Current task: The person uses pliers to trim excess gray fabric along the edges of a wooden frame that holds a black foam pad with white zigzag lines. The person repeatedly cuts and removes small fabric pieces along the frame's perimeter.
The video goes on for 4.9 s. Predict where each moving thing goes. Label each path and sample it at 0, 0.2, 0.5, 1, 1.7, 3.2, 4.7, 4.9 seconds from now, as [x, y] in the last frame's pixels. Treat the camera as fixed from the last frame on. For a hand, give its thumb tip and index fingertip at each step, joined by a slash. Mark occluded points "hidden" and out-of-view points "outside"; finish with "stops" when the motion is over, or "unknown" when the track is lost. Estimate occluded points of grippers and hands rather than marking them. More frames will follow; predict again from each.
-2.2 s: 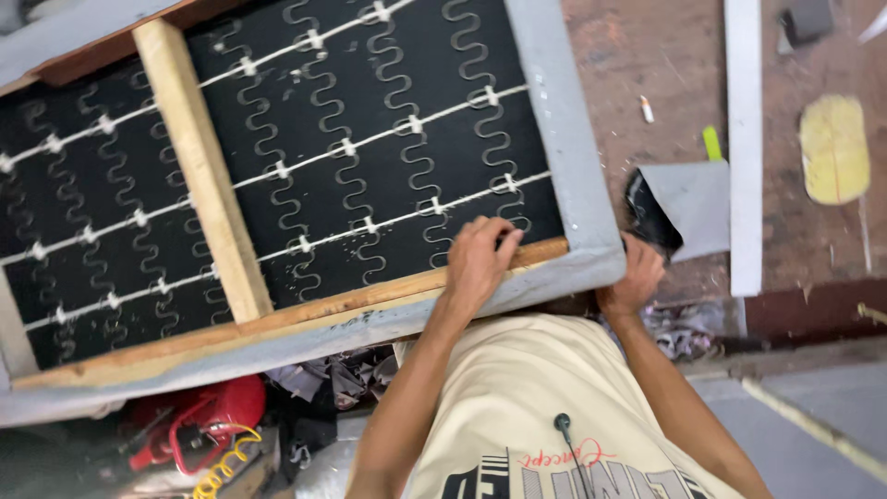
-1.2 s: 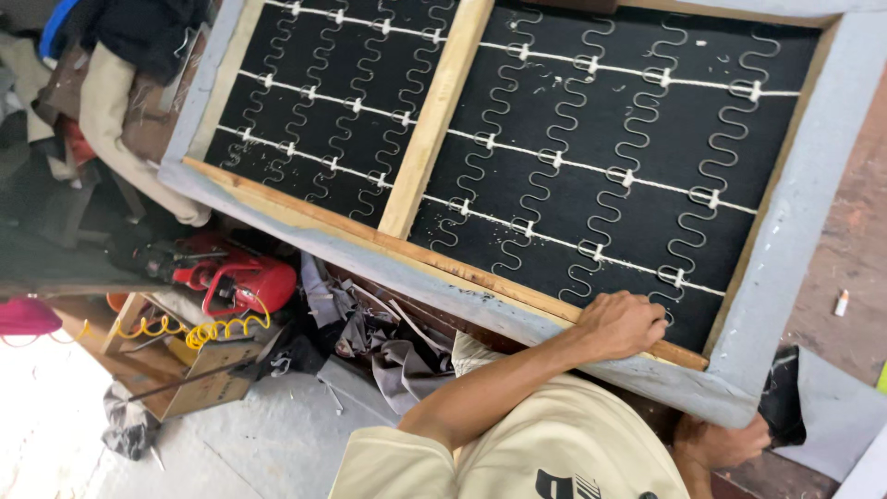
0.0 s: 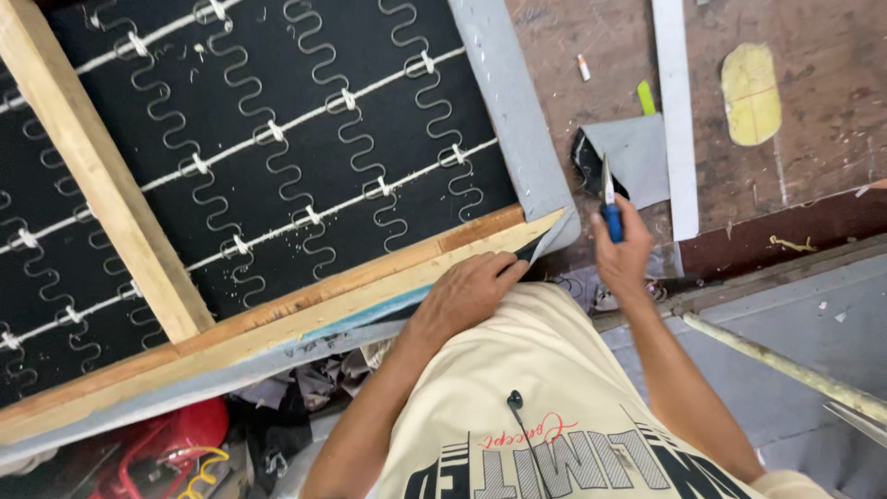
blue and yellow long-nose pliers: [611, 205] [585, 253] [544, 267] [537, 262] [548, 272] [640, 249] [573, 270] [572, 270]
gray upholstery fabric edging: [510, 104] [514, 111] [519, 115] [525, 121] [523, 129] [529, 126] [526, 128] [537, 126]
left hand: [506, 282]/[524, 266] [500, 298]/[517, 278] [492, 278]/[488, 271] [489, 278]/[486, 272] [481, 271]/[475, 264] [540, 267]/[537, 239] [544, 240]/[539, 229] [542, 248]/[533, 213]
right hand: [592, 216]/[604, 198] [577, 267]/[577, 246] [547, 288]/[547, 274] [533, 280]/[547, 279] [556, 287]/[546, 260] [629, 272]/[628, 253] [560, 282]/[578, 287] [558, 272]/[569, 276]

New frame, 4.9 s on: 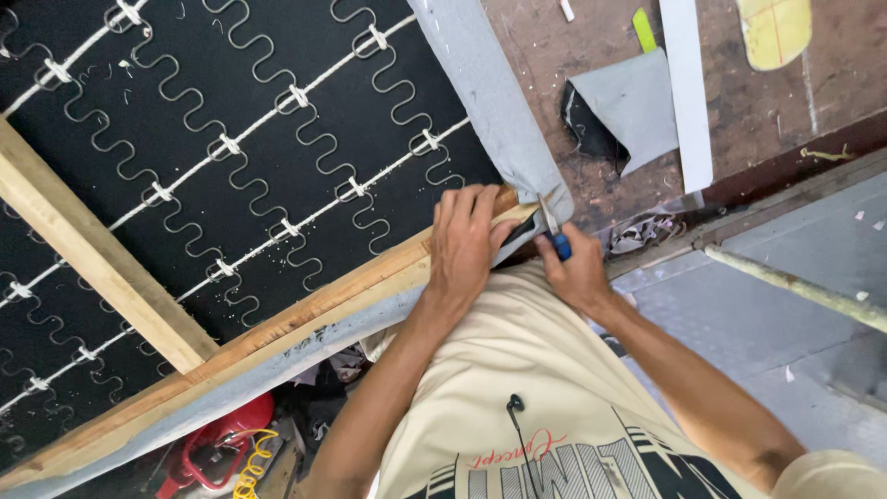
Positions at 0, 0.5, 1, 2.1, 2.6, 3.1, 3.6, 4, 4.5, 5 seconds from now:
blue and yellow long-nose pliers: [556, 234] [553, 234] [559, 232] [557, 215] [561, 226] [557, 223] [607, 210] [575, 187] [551, 174] [548, 167]
gray upholstery fabric edging: [488, 90] [473, 88] [473, 86] [470, 70] [470, 70] [483, 87] [480, 48] [490, 38] [494, 39] [484, 32]
left hand: [516, 224]/[501, 188] [516, 218]/[509, 194] [517, 199]/[512, 192] [488, 192]/[483, 186] [486, 178]/[475, 192] [477, 171]/[471, 188] [470, 153]/[463, 170] [491, 115]/[487, 133] [506, 100]/[505, 113] [502, 107]/[503, 105]
right hand: [541, 238]/[553, 241] [541, 248]/[549, 245] [555, 244]/[562, 233] [556, 241]/[576, 244] [557, 261]/[542, 242] [540, 240]/[553, 252] [599, 225]/[600, 228] [579, 222]/[554, 206] [564, 205]/[528, 192] [568, 204]/[523, 184]

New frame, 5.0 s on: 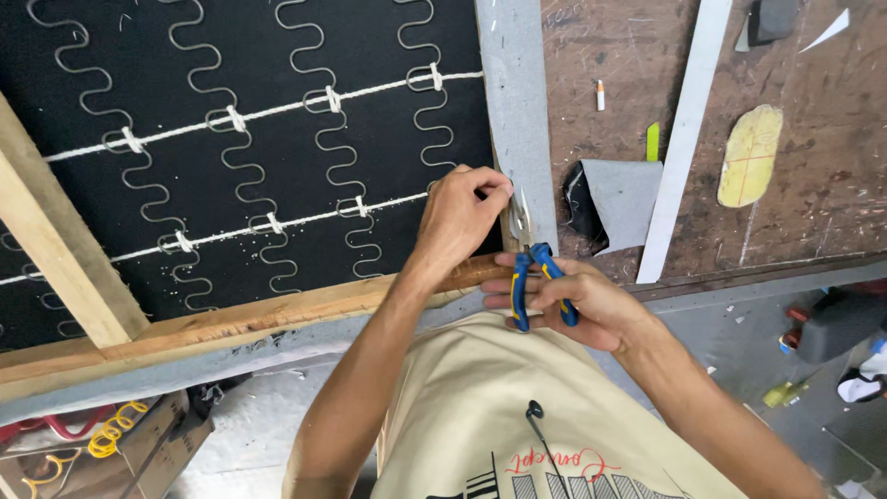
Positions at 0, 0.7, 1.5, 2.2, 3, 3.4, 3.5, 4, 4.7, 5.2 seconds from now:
blue and yellow long-nose pliers: [532, 259] [529, 247] [536, 214] [574, 194] [530, 165] [524, 172] [549, 156] [517, 164] [496, 157] [500, 149]
gray upholstery fabric edging: [516, 114] [531, 112] [528, 92] [539, 89] [535, 74] [527, 87] [520, 75] stops
left hand: [508, 188]/[509, 183] [475, 104]/[470, 87] [469, 103]/[462, 83] [469, 108]/[463, 88] [468, 112]/[461, 94] [466, 104]/[456, 95] [458, 105]/[447, 96] [456, 113]/[448, 108] stops
right hand: [541, 304]/[503, 261] [526, 234]/[511, 247] [548, 250]/[499, 212] [545, 203]/[544, 215] [540, 180]/[487, 170] [518, 162]/[513, 174] [525, 166]/[523, 175] [523, 194]/[481, 165] [509, 197]/[458, 157] [495, 160]/[467, 145]

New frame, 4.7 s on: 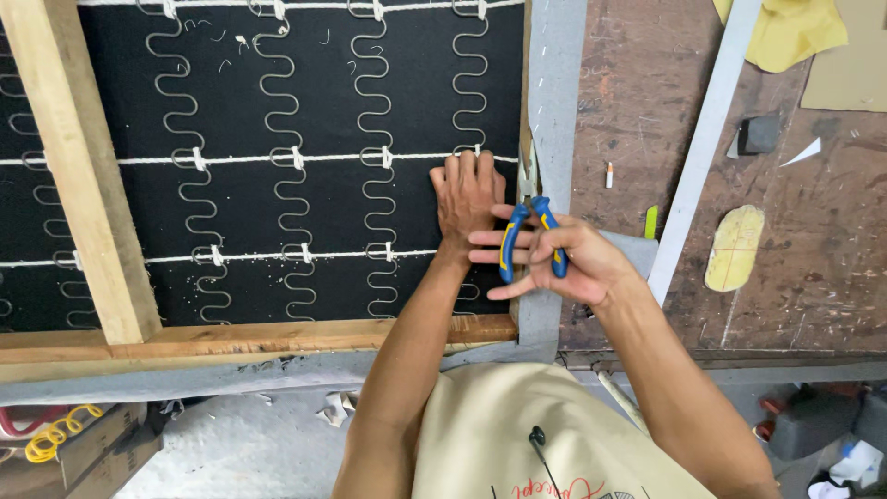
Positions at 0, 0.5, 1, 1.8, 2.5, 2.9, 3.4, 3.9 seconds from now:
blue and yellow long-nose pliers: [532, 216] [534, 210] [522, 202] [556, 204] [569, 160] [576, 183] [555, 118] [605, 91]
gray upholstery fabric edging: [554, 150] [554, 150] [545, 141] [566, 149] [563, 135] [578, 131] [579, 88] [592, 40]
left hand: [494, 169]/[488, 161] [496, 171]/[489, 166] [487, 128]/[479, 124] [491, 124]/[484, 113] [488, 115]/[480, 109] [495, 120]/[486, 112] [499, 128]/[489, 117] [488, 111]/[477, 100]
right hand: [541, 254]/[495, 210] [529, 218]/[503, 200] [514, 194]/[504, 207] [561, 238]/[517, 199] [579, 136]/[568, 149] [574, 200]/[539, 179] [557, 143]/[518, 117] [599, 90]/[586, 92]

